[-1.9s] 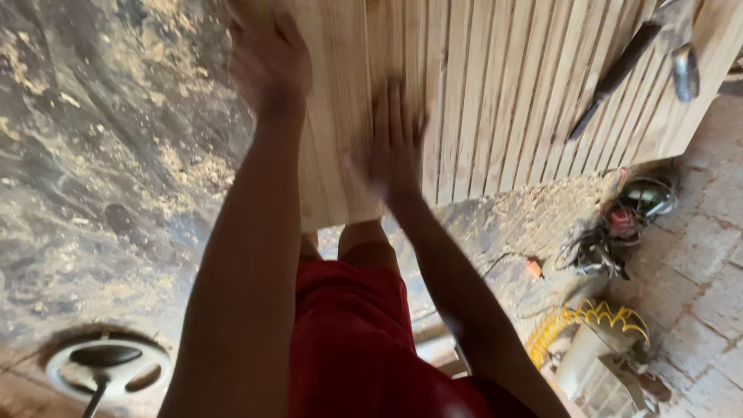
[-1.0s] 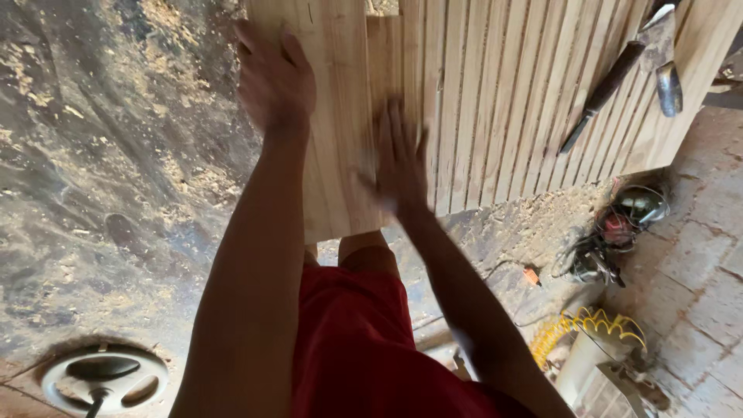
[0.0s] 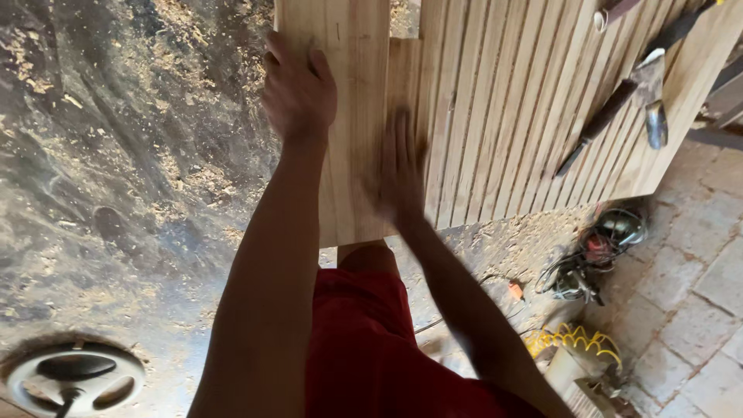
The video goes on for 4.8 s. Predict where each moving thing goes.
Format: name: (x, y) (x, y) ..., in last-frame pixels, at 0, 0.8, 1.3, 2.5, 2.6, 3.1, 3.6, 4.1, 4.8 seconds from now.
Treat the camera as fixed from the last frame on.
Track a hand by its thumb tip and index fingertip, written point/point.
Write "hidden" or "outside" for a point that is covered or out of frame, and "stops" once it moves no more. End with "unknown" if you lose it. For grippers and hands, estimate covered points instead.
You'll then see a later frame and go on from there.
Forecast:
dark reddish-brown piece of sandpaper: hidden hidden (392, 195) (414, 155) (414, 155) (426, 127) (430, 45) (428, 52) (429, 21)
left hand: (308, 47)/(261, 28) (309, 39)/(265, 24) (311, 39)/(263, 23) (315, 44)/(279, 26) (315, 43)/(280, 26) (317, 32)/(275, 8) (325, 27)/(279, 8) (322, 18)/(280, 7) (323, 29)/(278, 18)
right hand: (359, 156)/(392, 115) (352, 201)/(387, 163) (347, 216)/(391, 174) (409, 171)/(430, 159) (415, 169)/(429, 160) (422, 128)/(434, 119) (422, 68)/(442, 51) (424, 63)/(443, 42) (421, 43)/(440, 26)

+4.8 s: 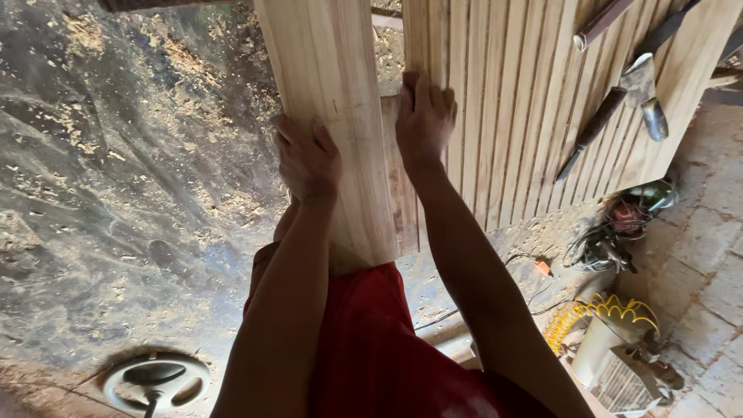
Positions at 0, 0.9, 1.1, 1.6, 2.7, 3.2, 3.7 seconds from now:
dark reddish-brown piece of sandpaper: (410, 91) (404, 82) (409, 130) (412, 96) (401, 161) (415, 163) (401, 133)
left hand: (316, 120)/(277, 116) (317, 117)/(283, 113) (315, 114)/(275, 109) (315, 116)/(275, 109) (406, 238)/(406, 246) (403, 240)/(398, 239) (352, 169)/(341, 167)
right hand: (405, 110)/(420, 93) (400, 104)/(417, 84) (401, 113)/(421, 87) (407, 106)/(422, 90) (396, 146)/(410, 126) (406, 147)/(421, 131) (396, 134)/(408, 120)

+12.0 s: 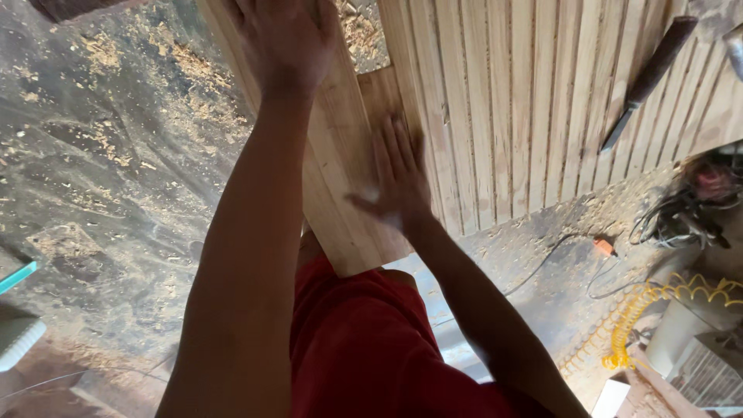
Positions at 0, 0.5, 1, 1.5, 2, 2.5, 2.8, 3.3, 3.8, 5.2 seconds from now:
right hand: (343, 192)/(381, 124) (346, 204)/(380, 134) (352, 210)/(387, 145) (348, 202)/(385, 137) (352, 200)/(388, 141) (352, 201)/(388, 140) (339, 147)/(376, 82) (341, 149)/(375, 84) (349, 151)/(380, 93) (381, 153)/(388, 131)

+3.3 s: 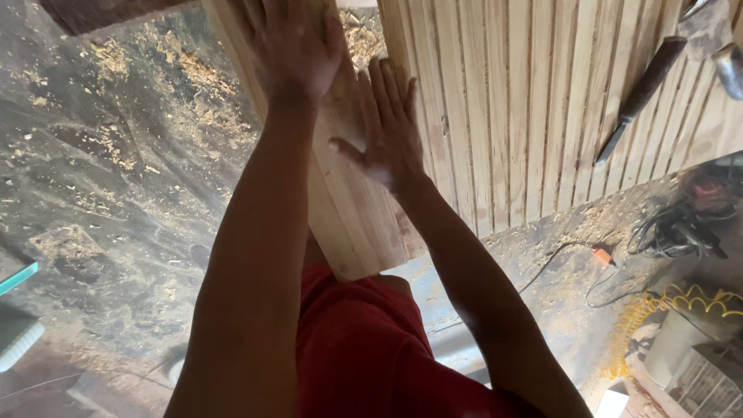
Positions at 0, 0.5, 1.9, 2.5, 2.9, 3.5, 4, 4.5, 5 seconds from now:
dark reddish-brown piece of sandpaper: hidden hidden hidden (343, 60) (341, 57) (356, 65) (361, 110) (366, 112) (486, 119)
left hand: (328, 7)/outside (329, 7)/outside (345, 49)/(316, 4) (312, 91)/(279, 47) (316, 84)/(282, 39) (313, 87)/(283, 36) (316, 85)/(281, 35) (315, 89)/(282, 36) (313, 89)/(280, 47)
right hand: (338, 159)/(371, 96) (346, 161)/(376, 105) (378, 162)/(384, 141) (360, 104)/(362, 74) (361, 95)/(351, 77) (362, 103)/(361, 66) (363, 121)/(361, 89) (366, 137)/(368, 107) (482, 133)/(496, 120)

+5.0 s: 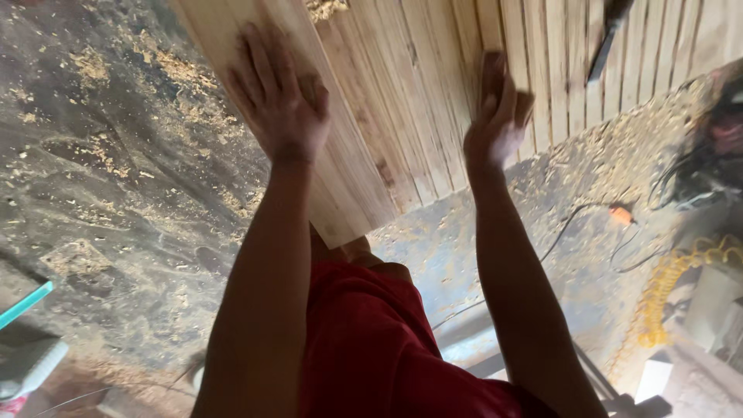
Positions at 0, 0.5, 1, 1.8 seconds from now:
dark reddish-brown piece of sandpaper: (493, 79) (486, 79) (488, 84) (485, 96)
left hand: (309, 73)/(270, 32) (385, 166)/(384, 121) (402, 241)/(413, 215) (327, 103)/(325, 65)

